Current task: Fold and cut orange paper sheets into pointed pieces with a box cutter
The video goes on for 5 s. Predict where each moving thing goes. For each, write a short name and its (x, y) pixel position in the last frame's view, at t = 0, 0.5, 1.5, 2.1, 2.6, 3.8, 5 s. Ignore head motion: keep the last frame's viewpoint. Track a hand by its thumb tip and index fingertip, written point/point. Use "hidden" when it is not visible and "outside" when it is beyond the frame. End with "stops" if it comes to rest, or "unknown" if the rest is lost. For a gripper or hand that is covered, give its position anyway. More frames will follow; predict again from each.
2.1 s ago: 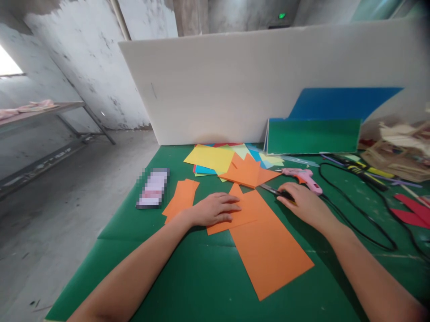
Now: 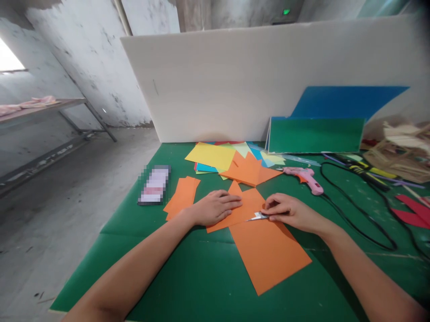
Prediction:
yellow box cutter: (277, 216) (275, 216) (265, 222) (254, 227) (252, 234) (273, 202) (274, 202)
left hand: (233, 211)/(245, 205) (233, 210)/(246, 204) (233, 211)/(244, 205) (233, 211)/(245, 205) (233, 211)/(245, 206) (236, 234)/(239, 204) (234, 229)/(227, 210)
right hand: (269, 217)/(261, 216) (265, 220)/(258, 221) (256, 227)/(249, 227) (247, 232)/(240, 234) (252, 237)/(245, 238) (268, 202)/(261, 201) (270, 202)/(264, 203)

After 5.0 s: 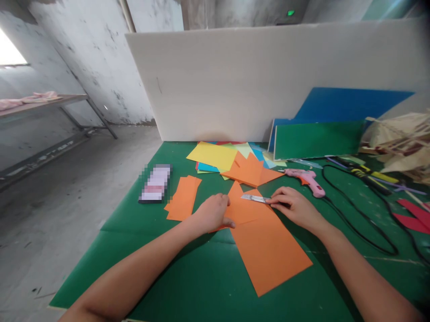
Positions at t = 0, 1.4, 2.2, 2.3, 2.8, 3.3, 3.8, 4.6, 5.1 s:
yellow box cutter: (277, 203) (283, 201) (278, 220) (273, 222) (255, 229) (253, 231) (250, 237) (302, 203) (302, 203)
pointed folded orange paper: (239, 207) (238, 207) (238, 208) (238, 208) (238, 207) (238, 208) (238, 207) (238, 204) (238, 196)
left hand: (235, 230)/(229, 210) (234, 228)/(227, 213) (224, 210)/(232, 211) (224, 209)/(232, 211) (223, 210)/(231, 211) (223, 210)/(231, 211) (225, 210)/(232, 210) (237, 223)/(234, 208) (234, 224)/(235, 208)
right hand: (272, 203)/(266, 204) (279, 201)/(273, 203) (264, 223)/(259, 223) (261, 227)/(257, 227) (247, 235)/(242, 236) (243, 236)/(238, 238) (248, 242)/(242, 242) (255, 214)/(247, 197) (248, 227)/(239, 200)

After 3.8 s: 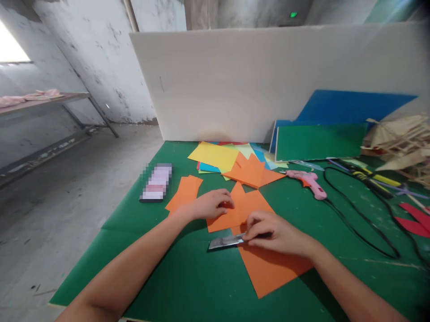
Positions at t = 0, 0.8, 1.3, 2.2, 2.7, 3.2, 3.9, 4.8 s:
yellow box cutter: (253, 238) (303, 205) stops
pointed folded orange paper: (240, 207) (240, 204) (239, 197) (246, 189) (256, 177) (254, 173) stops
large orange paper sheet: (269, 250) (269, 250) (269, 250) (269, 250) (269, 250) (265, 237) (265, 238) (270, 238)
orange paper offcut strip: hidden hidden (239, 216) (238, 209) (197, 197) stops
left hand: (226, 210)/(233, 211) (239, 223)/(236, 208) (236, 224)/(237, 208) (231, 213)/(234, 199) (194, 197)/(199, 191) (232, 227)/(234, 195) (231, 229)/(242, 204) (231, 219)/(243, 202)
right hand: (250, 242)/(244, 243) (257, 215)/(249, 197) (249, 227)/(241, 200) (263, 202)/(261, 189) (270, 195)/(264, 182) (260, 213)/(251, 201) (253, 216)/(245, 197) (262, 205)/(266, 182)

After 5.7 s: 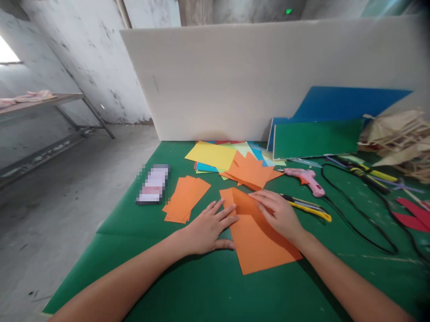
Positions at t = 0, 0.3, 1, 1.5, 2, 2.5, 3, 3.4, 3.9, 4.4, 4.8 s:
left hand: (239, 251)/(241, 219) (238, 247)/(232, 217) (239, 247)/(229, 201) stops
right hand: (259, 203)/(248, 196) (251, 221)/(236, 217) (244, 234)/(230, 225) (243, 237)/(228, 226) (243, 239)/(227, 227) (243, 239)/(227, 228) (242, 239)/(227, 229) stops

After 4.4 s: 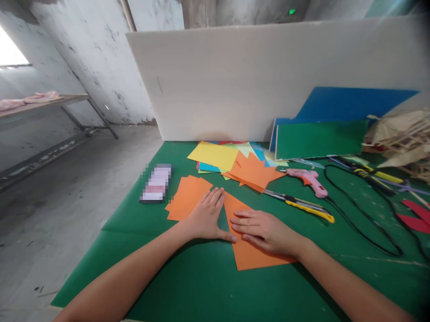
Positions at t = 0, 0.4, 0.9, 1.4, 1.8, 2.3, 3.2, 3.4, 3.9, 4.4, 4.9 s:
large orange paper sheet: (256, 236) (256, 236) (256, 237) (256, 238) (256, 237) (255, 238) (254, 236) (252, 238) (253, 242) (252, 243) (243, 224)
right hand: (245, 237)/(229, 228) (245, 237)/(230, 230) (241, 222)/(235, 227) (235, 213)/(234, 216) (233, 211)/(228, 208) (246, 213)/(249, 221) (254, 219)/(251, 207) (250, 223)/(250, 211) (249, 224)/(251, 214) (249, 217)/(250, 217) (259, 207)/(264, 215)

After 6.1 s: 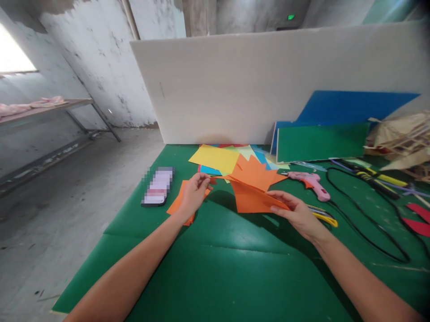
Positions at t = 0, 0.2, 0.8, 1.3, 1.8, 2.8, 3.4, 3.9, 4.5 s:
large orange paper sheet: (250, 194) (246, 185) (199, 233) (216, 233) (232, 226) (230, 226) (228, 224) (233, 216) (233, 214)
left hand: (210, 179)/(209, 181) (214, 178)/(211, 181) (217, 182)/(216, 184) (221, 184)/(226, 190) (226, 198)/(231, 197) (209, 226)/(231, 215) (215, 220)/(231, 215) (223, 215)/(229, 216) (224, 219)/(229, 210)
right hand: (270, 208)/(265, 195) (271, 212)/(268, 188) (260, 224)/(252, 210) (248, 235)/(238, 215) (252, 226)/(243, 217) (256, 234)/(247, 236) (249, 235)/(247, 235) (247, 226)/(254, 233) (242, 219)/(255, 224)

